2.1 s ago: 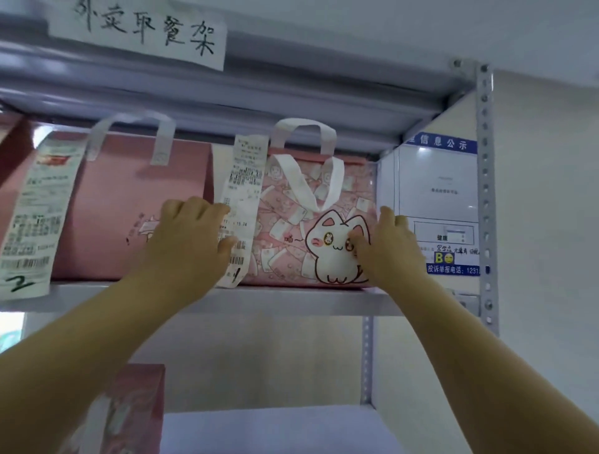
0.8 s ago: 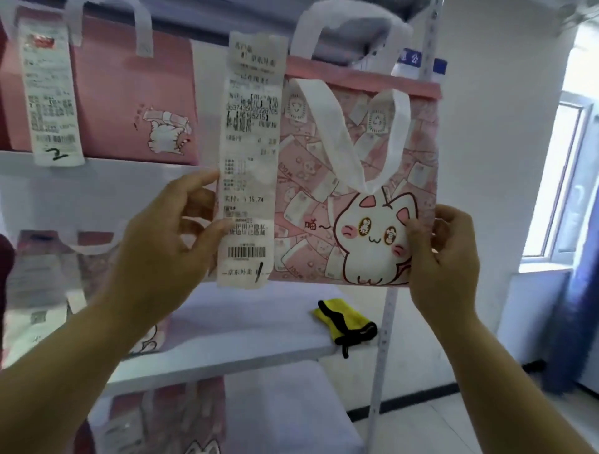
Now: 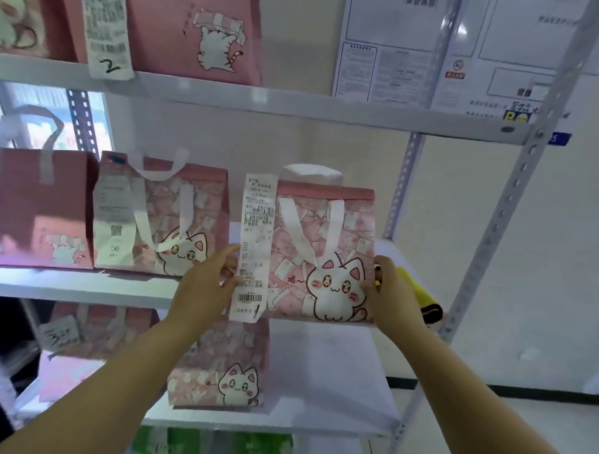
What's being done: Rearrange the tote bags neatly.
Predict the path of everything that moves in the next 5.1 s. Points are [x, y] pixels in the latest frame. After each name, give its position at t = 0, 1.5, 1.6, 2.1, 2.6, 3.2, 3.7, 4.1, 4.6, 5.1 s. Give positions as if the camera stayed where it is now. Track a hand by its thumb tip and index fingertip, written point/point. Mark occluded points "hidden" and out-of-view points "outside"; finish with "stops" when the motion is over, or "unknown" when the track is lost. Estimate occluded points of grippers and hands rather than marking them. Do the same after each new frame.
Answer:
pink patterned cat tote bag with receipt marked 1: [309, 253] [307, 234] stops
pink patterned cat tote bag with long receipt marked 3: [28, 28] [28, 28] [28, 28] [28, 28] outside outside outside outside outside outside
left hand: [244, 277]/[244, 243] outside outside outside outside outside outside outside outside [281, 26]/outside
right hand: [367, 277]/[368, 260] [83, 214]/[110, 197] [8, 198]/[45, 181] outside outside outside outside outside outside [484, 28]/outside

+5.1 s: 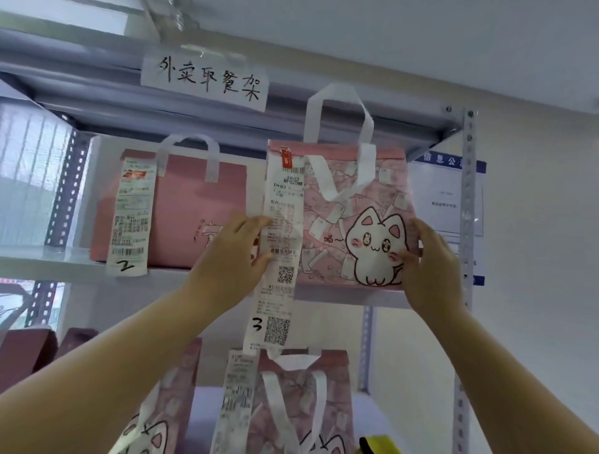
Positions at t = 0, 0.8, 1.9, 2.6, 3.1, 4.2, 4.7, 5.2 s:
pink patterned cat tote bag with receipt marked 1: [290, 407] [290, 407] [290, 423] [297, 447] outside outside [2, 179] [35, 192]
pink patterned cat tote bag with long receipt marked 3: [339, 215] [332, 226] stops
left hand: [272, 251]/[269, 216] [281, 256]/[275, 223] outside/[199, 421] outside outside outside outside outside
right hand: [406, 251]/[409, 218] [385, 255]/[392, 232] outside/[359, 433] outside outside outside [41, 223]/[69, 211] [45, 224]/[72, 215]

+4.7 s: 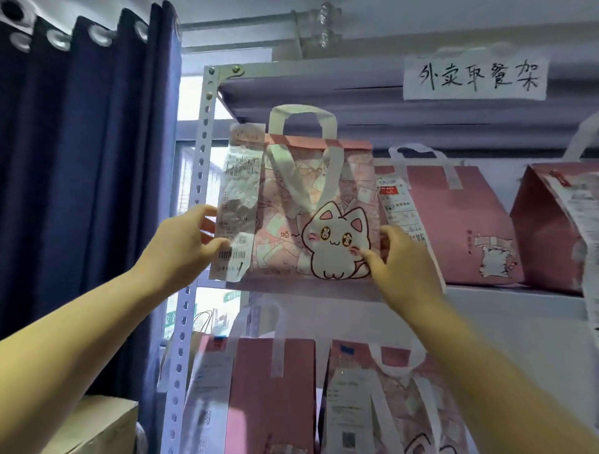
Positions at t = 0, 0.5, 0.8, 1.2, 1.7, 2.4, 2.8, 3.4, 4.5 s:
pink patterned cat tote bag with receipt marked 1: [299, 208] [301, 216] [297, 217] [308, 262] stops
pink patterned cat tote bag with receipt 046: [388, 403] [388, 403] [388, 403] [388, 403] [388, 403] [392, 415] [450, 423] outside outside
left hand: [229, 238]/[227, 213] [237, 249]/[223, 235] [228, 248]/[217, 226] [245, 293]/[239, 284] [301, 424]/[297, 412] [343, 435]/[329, 424] [395, 441]/[393, 418] outside/[537, 440] outside
right hand: [360, 246]/[371, 232] [341, 246]/[356, 236] [349, 246]/[362, 234] [325, 279]/[335, 268] [374, 415]/[382, 414] outside/[461, 431] outside/[519, 444] outside outside

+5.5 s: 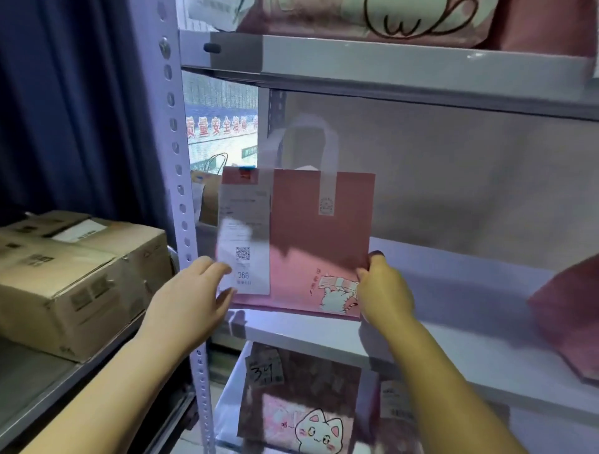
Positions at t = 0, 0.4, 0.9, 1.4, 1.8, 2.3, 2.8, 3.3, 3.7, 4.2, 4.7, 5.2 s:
plain pink tote bag with receipt 366: [295, 242] [348, 250] [391, 269] [532, 360] outside outside outside outside outside stops
left hand: [233, 293]/[229, 274] [270, 279]/[260, 250] [311, 296]/[316, 273] outside/[472, 411] outside outside outside outside outside outside outside [252, 442]/[247, 429]
right hand: [369, 271]/[368, 265] [420, 284]/[423, 291] [480, 320]/[481, 323] outside outside outside outside outside outside outside outside [345, 452]/[355, 431]

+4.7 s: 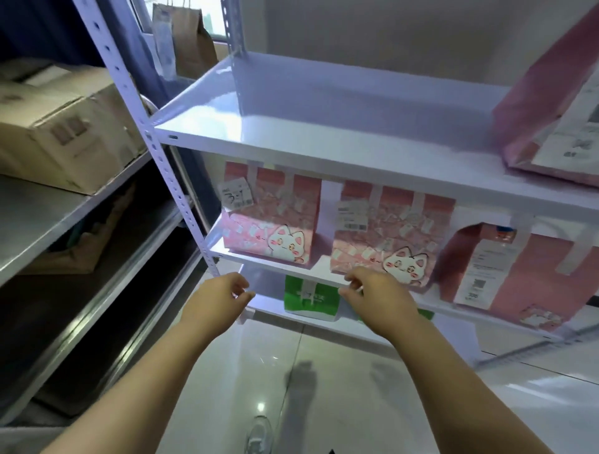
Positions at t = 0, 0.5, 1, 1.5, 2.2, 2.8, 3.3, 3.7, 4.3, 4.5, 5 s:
pink patterned cat tote bag with label marked 39: [270, 215] [270, 215] [274, 220] [264, 256] [289, 265] [418, 58] [433, 57] [459, 52] [465, 39] stops
left hand: [252, 288]/[248, 285] [225, 240]/[221, 232] [225, 229]/[225, 221] [207, 268]/[203, 261] [169, 314]/[151, 302] [285, 99]/[270, 71] [335, 84]/[329, 62] [362, 76]/[358, 62] [316, 179]/[312, 165] [296, 248]/[293, 234] [268, 328]/[267, 321]
right hand: [341, 284]/[343, 274] [296, 245]/[309, 234] [312, 245]/[318, 235] [321, 277]/[316, 268] [404, 324]/[402, 305] [568, 121]/[582, 83] [537, 112]/[543, 93] [563, 106]/[567, 91] [498, 204]/[502, 195] [446, 269]/[450, 267] [374, 337]/[378, 337]

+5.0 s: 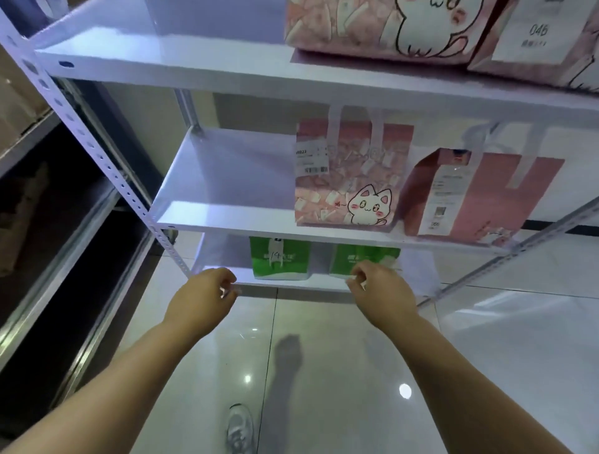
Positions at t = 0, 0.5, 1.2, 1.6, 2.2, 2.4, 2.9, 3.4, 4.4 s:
green pizza tote bag marked 14: [280, 257] [280, 257] [280, 254] [282, 265] [262, 309] [245, 323] [163, 320] outside outside
left hand: [236, 287]/[234, 280] [240, 284]/[239, 279] [259, 272]/[253, 256] [256, 278]/[255, 267] [229, 329]/[230, 321] [209, 350]/[208, 343] [103, 377]/[99, 363] outside outside
right hand: [349, 275]/[353, 274] [312, 279]/[316, 275] [300, 273]/[308, 265] [307, 279]/[311, 283] [296, 323]/[298, 329] [289, 336]/[292, 342] [261, 323]/[273, 337] [259, 142]/[267, 157] outside

